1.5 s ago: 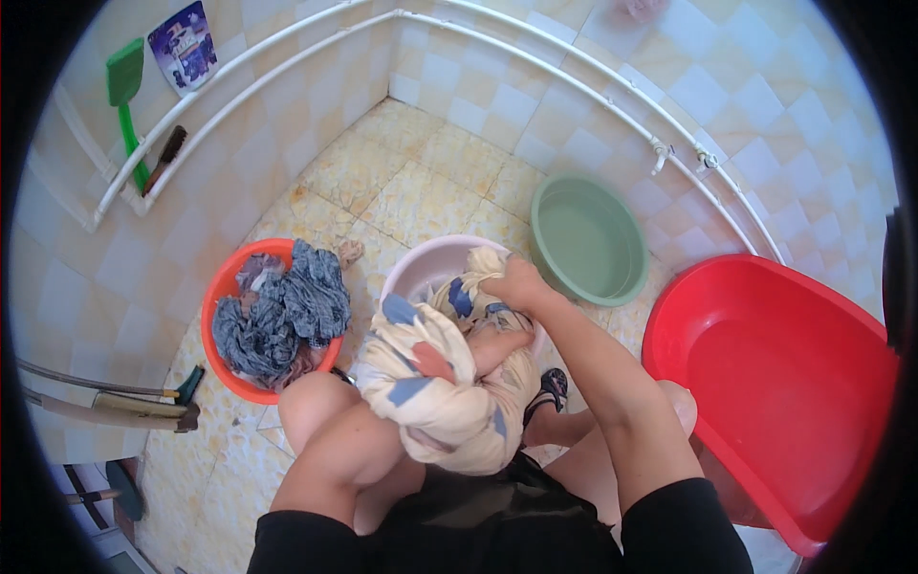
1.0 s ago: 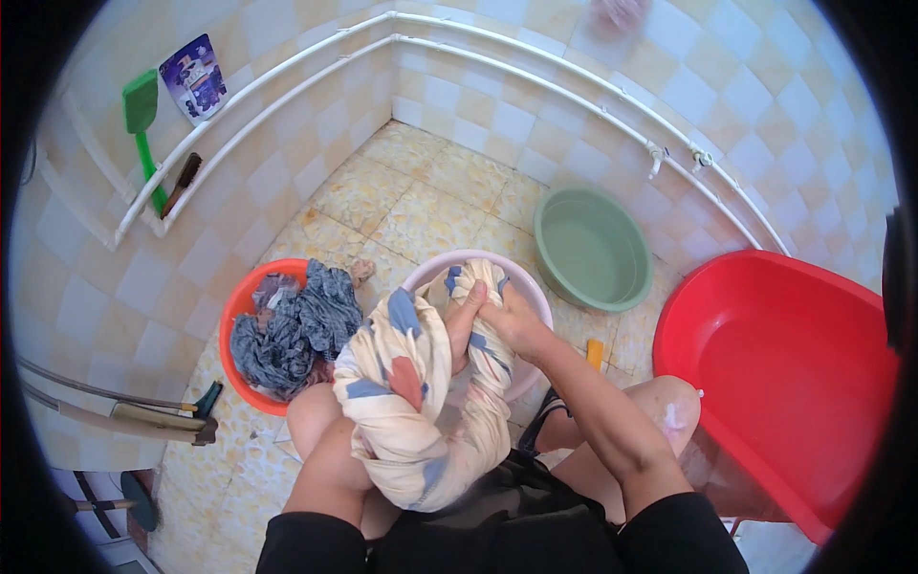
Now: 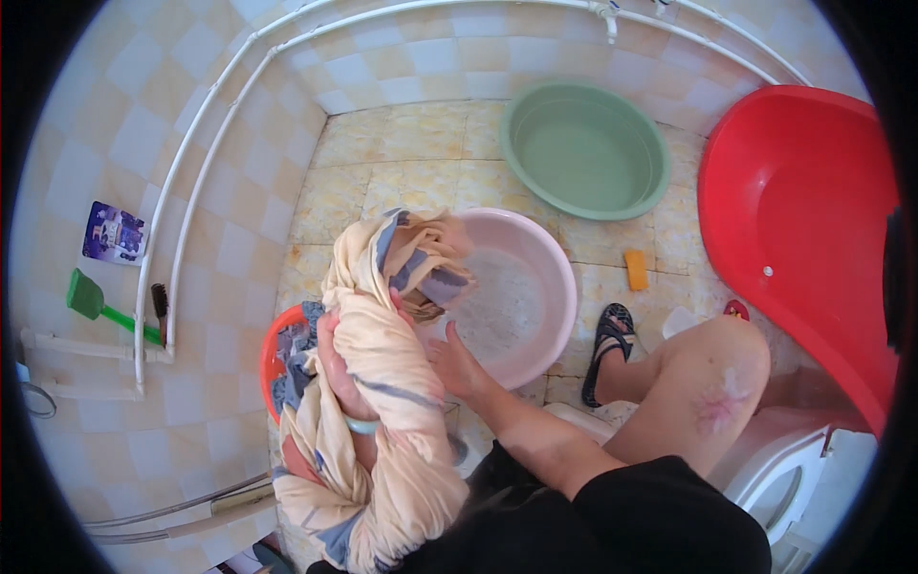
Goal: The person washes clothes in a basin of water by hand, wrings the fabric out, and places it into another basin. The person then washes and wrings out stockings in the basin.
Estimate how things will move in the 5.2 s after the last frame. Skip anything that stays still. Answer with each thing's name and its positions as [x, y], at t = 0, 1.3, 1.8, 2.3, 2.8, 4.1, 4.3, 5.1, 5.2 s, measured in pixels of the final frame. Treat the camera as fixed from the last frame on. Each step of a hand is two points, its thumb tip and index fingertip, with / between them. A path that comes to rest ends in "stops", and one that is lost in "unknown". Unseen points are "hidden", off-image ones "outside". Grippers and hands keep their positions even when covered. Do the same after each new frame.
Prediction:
cream patterned cloth: [380, 387] [433, 397] [423, 384] [440, 367] [427, 443] [473, 426] [463, 412] [463, 373] [469, 373]
left hand: [336, 313]/[372, 287] [488, 330]/[461, 297] [401, 280]/[426, 259] [407, 292]/[423, 270] [487, 324]/[482, 285] [453, 267]/[456, 242] [422, 261]/[434, 239] [418, 294]/[437, 280] [442, 308]/[450, 271]
right hand: [439, 327]/[420, 343] [461, 240]/[462, 231] [527, 231]/[485, 234] [518, 210]/[472, 195] [475, 166]/[475, 148] [466, 160]/[459, 148] [506, 248]/[480, 238] [494, 181]/[466, 175] [481, 181]/[468, 173]

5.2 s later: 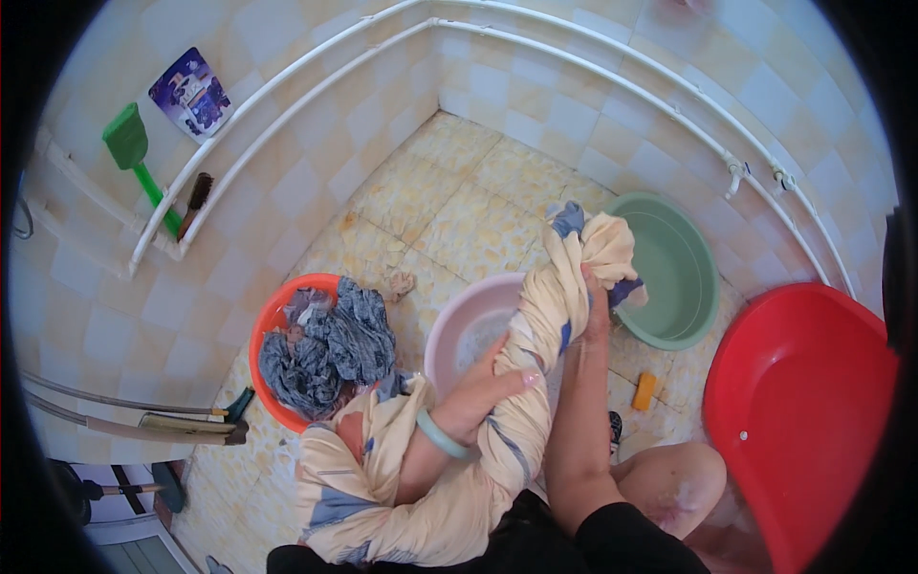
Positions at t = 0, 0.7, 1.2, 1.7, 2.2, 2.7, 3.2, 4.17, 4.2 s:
cream patterned cloth: [502, 430] [484, 477] [493, 470] [483, 493] [515, 466] [490, 488] [476, 491] [528, 439] [527, 438]
left hand: [528, 373]/[531, 337] [596, 365]/[576, 336] [588, 355]/[568, 324] [571, 345]/[555, 303] [552, 337]/[558, 299] [576, 367]/[585, 330] [565, 353]/[531, 309] [537, 328]/[552, 281] [534, 330]/[553, 283]
right hand: [584, 268]/[568, 250] [530, 276]/[530, 262] [528, 298]/[528, 289] [529, 305]/[548, 302] [568, 243]/[533, 257] [537, 269]/[533, 244] [534, 298]/[543, 283] [575, 240]/[530, 225] [577, 239]/[531, 223]

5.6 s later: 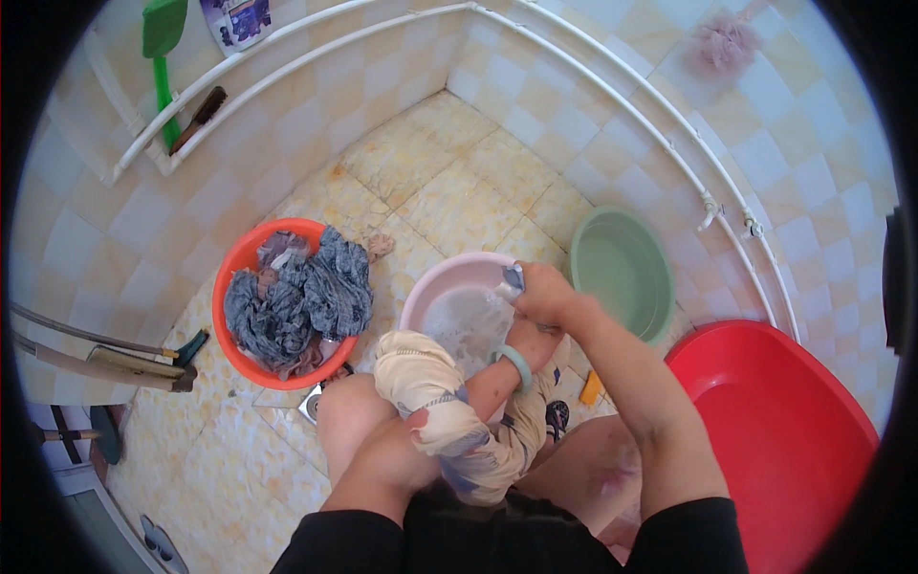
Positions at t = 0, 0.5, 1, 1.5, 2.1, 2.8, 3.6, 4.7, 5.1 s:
cream patterned cloth: [466, 438] [480, 447] [498, 438] [469, 456] [464, 444] [531, 413] [514, 445] [484, 435] [501, 421]
left hand: [561, 330]/[553, 309] [570, 326]/[554, 277] [581, 338]/[585, 291] [587, 332]/[580, 308] [564, 328]/[522, 280] [566, 294]/[572, 261] [597, 340]/[594, 301] [570, 325]/[544, 285] [584, 342]/[557, 264]
right hand: [515, 300]/[514, 275] [565, 282]/[564, 235] [560, 280]/[549, 254] [531, 274]/[536, 268] [508, 258]/[525, 267] [608, 247]/[558, 202] [562, 244]/[552, 223] [522, 251]/[526, 241] [582, 262]/[566, 248]

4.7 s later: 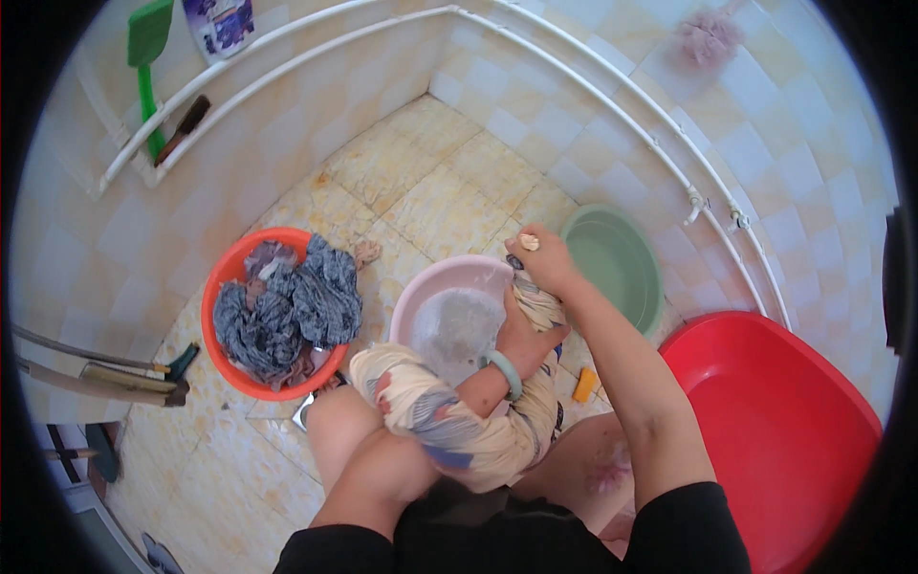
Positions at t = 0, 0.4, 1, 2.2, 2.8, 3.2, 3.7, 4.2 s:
cream patterned cloth: [480, 438] [494, 424] [583, 289] [496, 347] [459, 316] [443, 295] [461, 308] [443, 199]
left hand: [561, 325]/[534, 287] [576, 341]/[546, 265] [531, 346]/[525, 317] [520, 450]/[542, 434] [491, 384]/[509, 362] [478, 336]/[491, 313] [490, 329]/[504, 302] [565, 221]/[544, 167]
right hand: [510, 254]/[514, 243] [572, 263]/[555, 249] [721, 237]/[717, 211] [532, 234]/[525, 215] [497, 233]/[498, 217] [500, 232]/[510, 220] [519, 223]/[525, 212] [576, 233]/[562, 242]

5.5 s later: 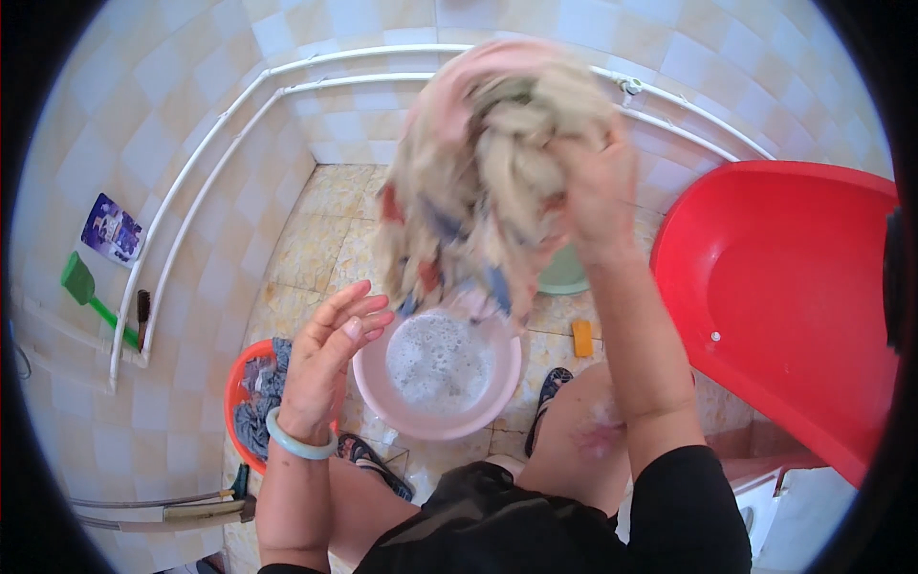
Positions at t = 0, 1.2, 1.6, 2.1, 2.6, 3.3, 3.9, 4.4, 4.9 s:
cream patterned cloth: [485, 172] [538, 231] stops
pink plastic basin: [438, 362] [438, 362] [437, 360] [438, 365] [437, 332] stops
beige stocking: hidden [326, 319] [326, 319] [326, 319] [326, 319] [341, 307] [350, 299] [433, 322] [428, 308]
left hand: [359, 323]/[371, 285] [345, 355]/[333, 328] [341, 355]/[334, 338] [333, 347]/[327, 332] [333, 357]/[326, 345] [350, 341]/[329, 329] [349, 297]/[351, 287] [431, 309]/[437, 294] [436, 310]/[428, 290]
right hand: [541, 134]/[546, 100] [528, 356]/[527, 341] [506, 370]/[503, 367] [517, 379]/[506, 372] [513, 351]/[504, 346] [550, 330]/[548, 320] [531, 319]/[526, 317] [463, 322]/[447, 317] [492, 314]/[489, 310]

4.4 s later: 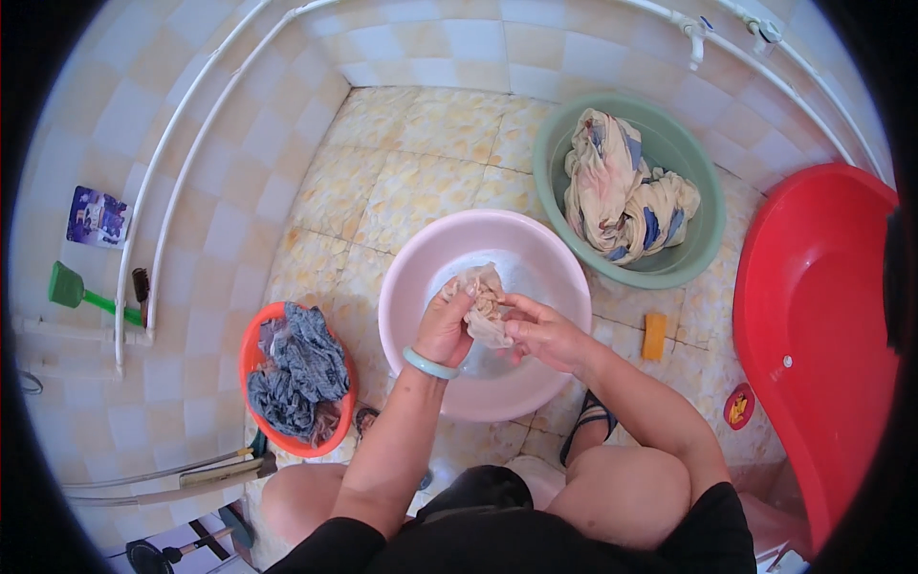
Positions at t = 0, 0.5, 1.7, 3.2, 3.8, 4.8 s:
beige stocking: [478, 297] [473, 277] [422, 286] [480, 310] [442, 305] [484, 308]
beige stocking: hidden [505, 299] [555, 289] [530, 290] [514, 302] [514, 316]
left hand: [471, 293]/[482, 271] [478, 294]/[472, 264] [431, 283]/[424, 272] [487, 328]/[489, 308] [439, 325]/[458, 299] [481, 323]/[499, 294]
right hand: [512, 319]/[494, 301] [554, 299]/[551, 292] [548, 268]/[540, 264] [562, 264]/[555, 270] [575, 256]/[529, 263] [528, 287]/[518, 281]

